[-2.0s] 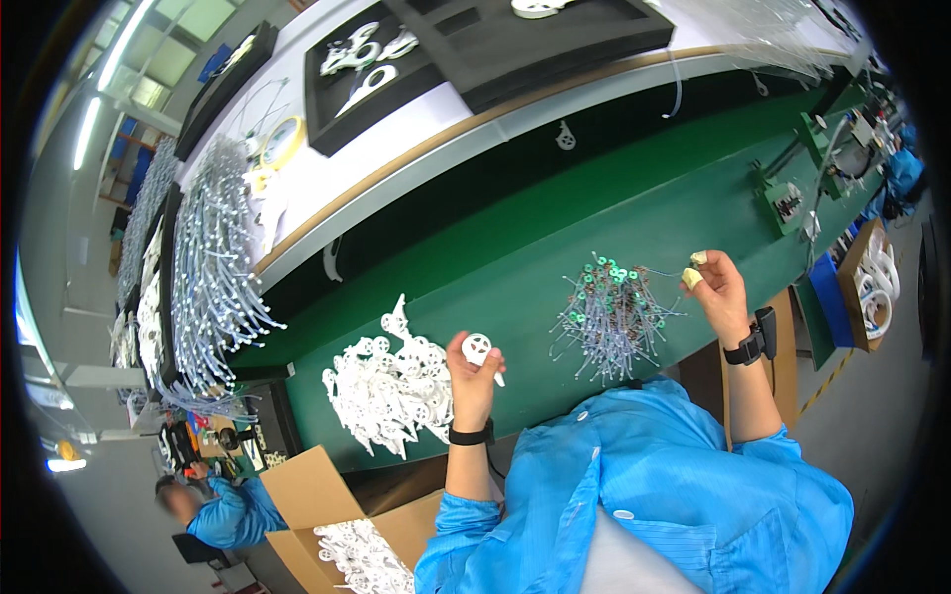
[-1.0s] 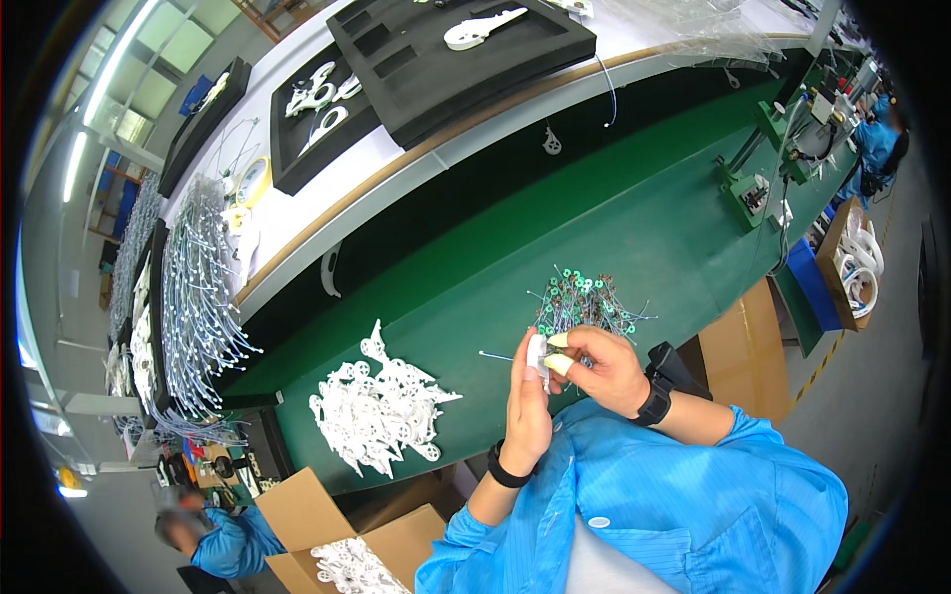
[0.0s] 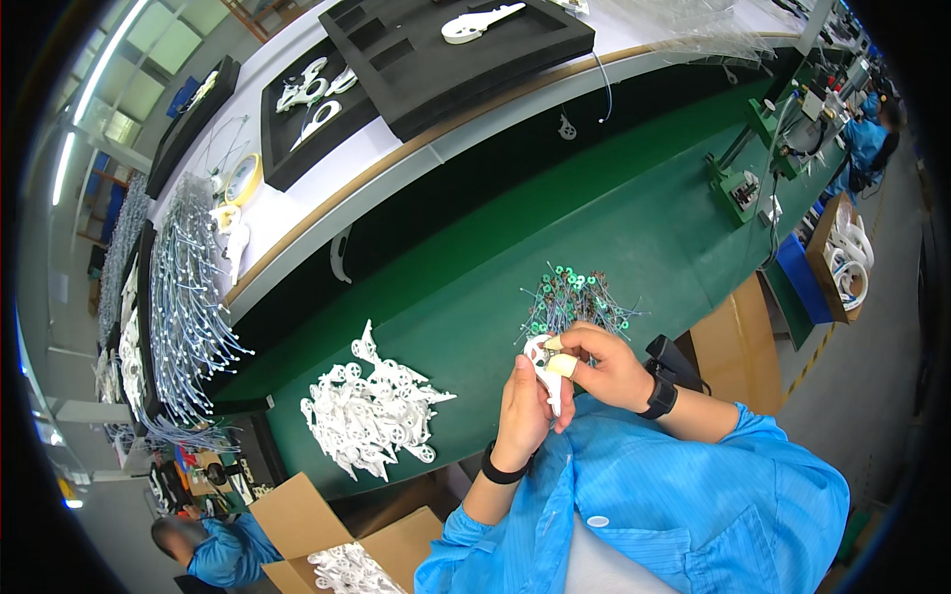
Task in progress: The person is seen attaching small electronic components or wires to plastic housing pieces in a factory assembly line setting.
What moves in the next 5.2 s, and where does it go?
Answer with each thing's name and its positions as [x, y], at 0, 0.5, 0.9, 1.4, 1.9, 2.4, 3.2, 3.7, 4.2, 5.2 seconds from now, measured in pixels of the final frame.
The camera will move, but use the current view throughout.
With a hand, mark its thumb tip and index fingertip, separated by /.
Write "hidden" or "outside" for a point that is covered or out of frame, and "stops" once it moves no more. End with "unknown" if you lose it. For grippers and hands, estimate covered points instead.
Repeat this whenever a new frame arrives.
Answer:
white plastic housing: [542, 365] [548, 354] [540, 355] [516, 367] [471, 380] [432, 348] [504, 216] stops
white plastic housing: hidden hidden hidden hidden hidden hidden [391, 367] [497, 359] [533, 354] [509, 349]
small circuit board with blue wire: [545, 353] [555, 353] [540, 355] [518, 357] [474, 368] [438, 338] [512, 217] stops
small circuit board with blue wire: hidden hidden hidden hidden hidden hidden [572, 285] [594, 309] [567, 352] [584, 338]
left hand: [512, 356]/[560, 344] [541, 366]/[550, 340] [539, 366]/[546, 346] [480, 358]/[533, 402] [478, 368]/[518, 382] [431, 366]/[461, 366] [400, 371]/[389, 367] [509, 362]/[504, 356] [558, 356]/[538, 339] [475, 347]/[508, 326]
right hand: [562, 364]/[555, 350] [566, 367]/[563, 348] [561, 363]/[550, 350] [556, 359]/[543, 342] [517, 364]/[506, 360] [464, 343]/[468, 330] [572, 296]/[571, 279] [598, 305]/[591, 307] [577, 372]/[567, 355] [592, 359]/[592, 336]

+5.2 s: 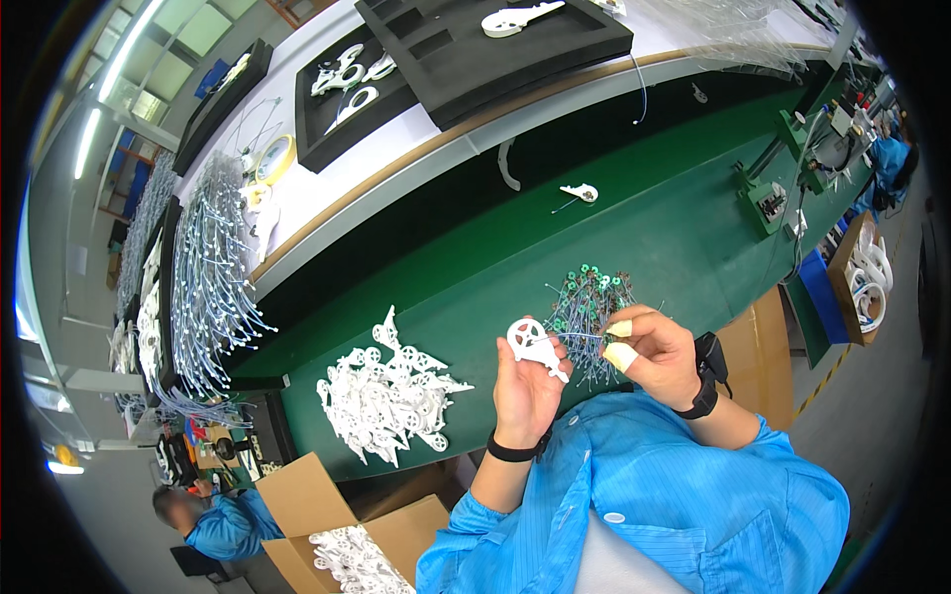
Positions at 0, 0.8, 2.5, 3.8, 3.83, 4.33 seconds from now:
white plastic housing: [530, 343] [557, 338] [542, 358] [436, 368] [435, 364] [630, 129]
small circuit board with blue wire: [606, 337] [565, 342] [545, 347] [435, 358] [433, 354] [634, 131]
left hand: [497, 339]/[531, 320] [549, 357]/[546, 323] [513, 356]/[558, 352] [485, 354]/[515, 361] [483, 352]/[511, 358] [417, 371]/[405, 348]
right hand: [613, 358]/[614, 335] [569, 354]/[569, 335] [581, 360]/[569, 341] [517, 356]/[505, 347] [512, 354]/[503, 344] [595, 247]/[602, 239]

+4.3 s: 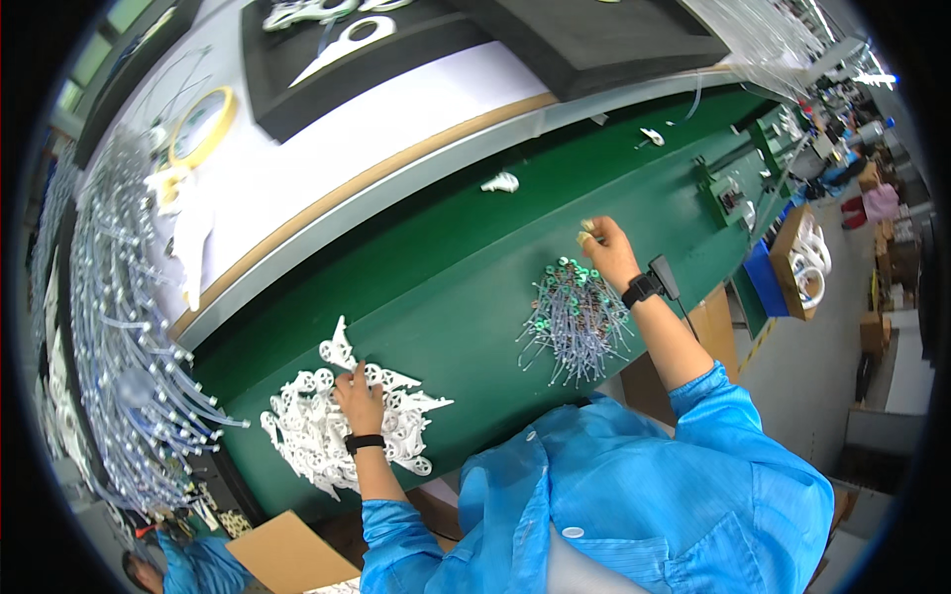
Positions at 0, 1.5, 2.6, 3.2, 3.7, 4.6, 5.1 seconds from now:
small circuit board with blue wire: hidden [598, 332] [572, 340] [572, 342] [571, 341] [561, 351] [558, 351]
left hand: [376, 388]/[359, 363] [566, 366]/[585, 348] [566, 369]/[560, 339] [604, 366]/[586, 333] [601, 362]/[579, 336] [573, 377]/[594, 364] [583, 379]/[586, 364]
right hand: [579, 240]/[584, 230] [629, 358]/[624, 356] [609, 358]/[606, 335] [612, 354]/[608, 344] [607, 351]/[604, 342] [623, 366]/[610, 352] [604, 366]/[599, 365]

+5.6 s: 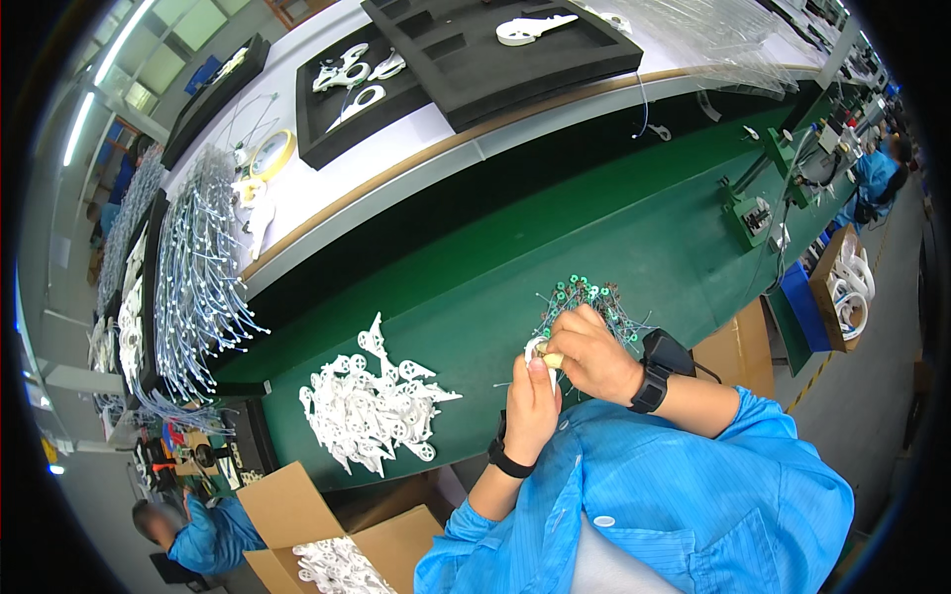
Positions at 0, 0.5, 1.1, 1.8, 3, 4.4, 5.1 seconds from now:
white plastic housing: [536, 356] [523, 354] [448, 362] [462, 262] [588, 200] stops
white plastic housing: hidden hidden hidden hidden [442, 395] [544, 363] [537, 356]
small circuit board with blue wire: [541, 350] [525, 346] [453, 358] [467, 255] [588, 194] stops
small circuit board with blue wire: hidden hidden hidden hidden [584, 287] [552, 365] [543, 358]
left hand: [531, 359]/[550, 355] [505, 354]/[545, 362] [489, 353]/[510, 364] [395, 336]/[384, 335] [447, 389]/[442, 380] [557, 380]/[544, 337] [545, 374]/[544, 338]
right hand: [554, 356]/[552, 353] [556, 353]/[544, 339] [508, 354]/[502, 351] [503, 265]/[510, 256] [588, 287]/[589, 281] [582, 374]/[581, 358] [568, 369]/[566, 355]

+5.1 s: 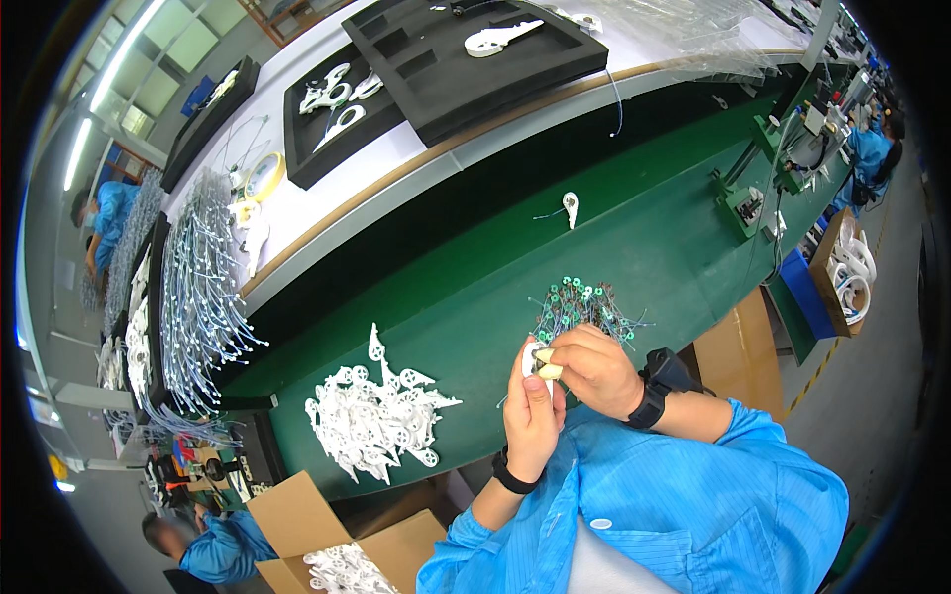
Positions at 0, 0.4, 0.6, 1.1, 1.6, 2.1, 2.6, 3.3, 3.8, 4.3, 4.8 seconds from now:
white plastic housing: [532, 359] [530, 365] [515, 361] [470, 369] [468, 274] [617, 158] stops
white plastic housing: [376, 346] [376, 346] [376, 346] [376, 346] [376, 346] [381, 334] [422, 381] [537, 344] [530, 351] [520, 360] [523, 356]
small circuit board with blue wire: [539, 361] [537, 361] [516, 352] [468, 362] [472, 270] [620, 162] stops
small circuit board with blue wire: hidden hidden hidden hidden hidden hidden [554, 312] [578, 334] [558, 351] [582, 327] [584, 347]
left hand: [532, 376]/[532, 341] [545, 377]/[529, 345] [507, 361]/[539, 353] [495, 365]/[525, 369] [416, 369]/[412, 370] [387, 342]/[374, 343] [425, 380]/[425, 376] [547, 351]/[541, 342] [549, 357]/[529, 340] [494, 355]/[527, 343] [494, 354]/[526, 343]
right hand: [556, 369]/[552, 356] [555, 369]/[551, 359] [555, 355]/[548, 342] [523, 358]/[514, 352] [513, 278]/[515, 275] [626, 325]/[630, 321] [556, 317]/[553, 309] [586, 339]/[578, 327] [576, 364]/[567, 343] [585, 346]/[581, 328] [592, 355]/[593, 345]

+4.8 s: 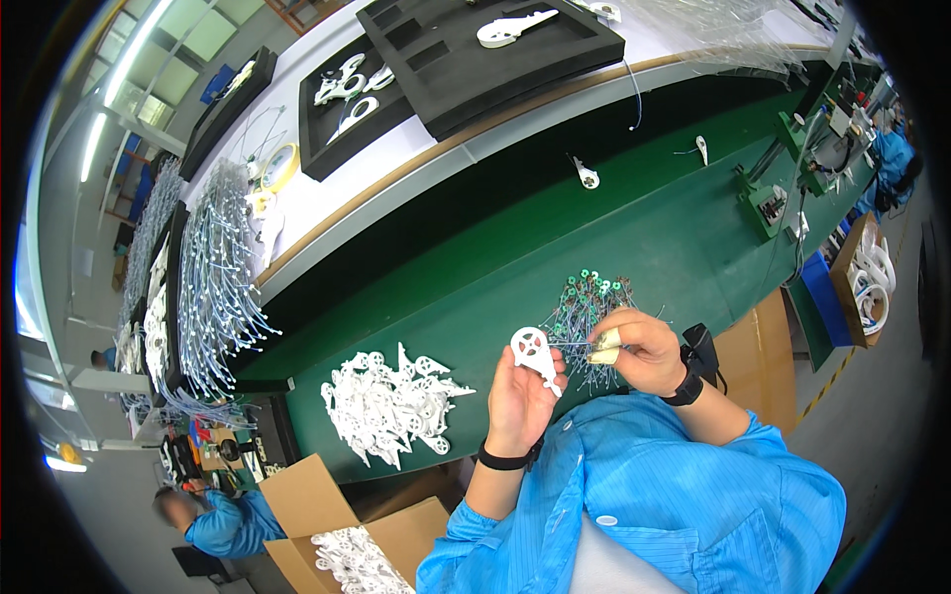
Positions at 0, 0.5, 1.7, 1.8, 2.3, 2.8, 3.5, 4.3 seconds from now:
white plastic housing: [533, 352] [536, 351] [545, 350] [546, 349] [539, 354] [526, 361] [539, 365] [527, 200]
small circuit board with blue wire: [594, 346] [593, 346] [550, 348] [550, 348] [546, 353] [529, 352] [541, 354] [531, 204]
left hand: [506, 347]/[538, 338] [509, 346]/[539, 338] [541, 362]/[546, 329] [539, 362]/[546, 330] [544, 367]/[544, 343] [482, 363]/[537, 372] [490, 365]/[528, 380] [440, 364]/[427, 361]
right hand: [603, 354]/[604, 344] [602, 353]/[596, 346] [571, 354]/[561, 341] [572, 353]/[562, 344] [564, 363]/[555, 356] [556, 358]/[542, 339] [529, 365]/[515, 362] [611, 290]/[614, 286]

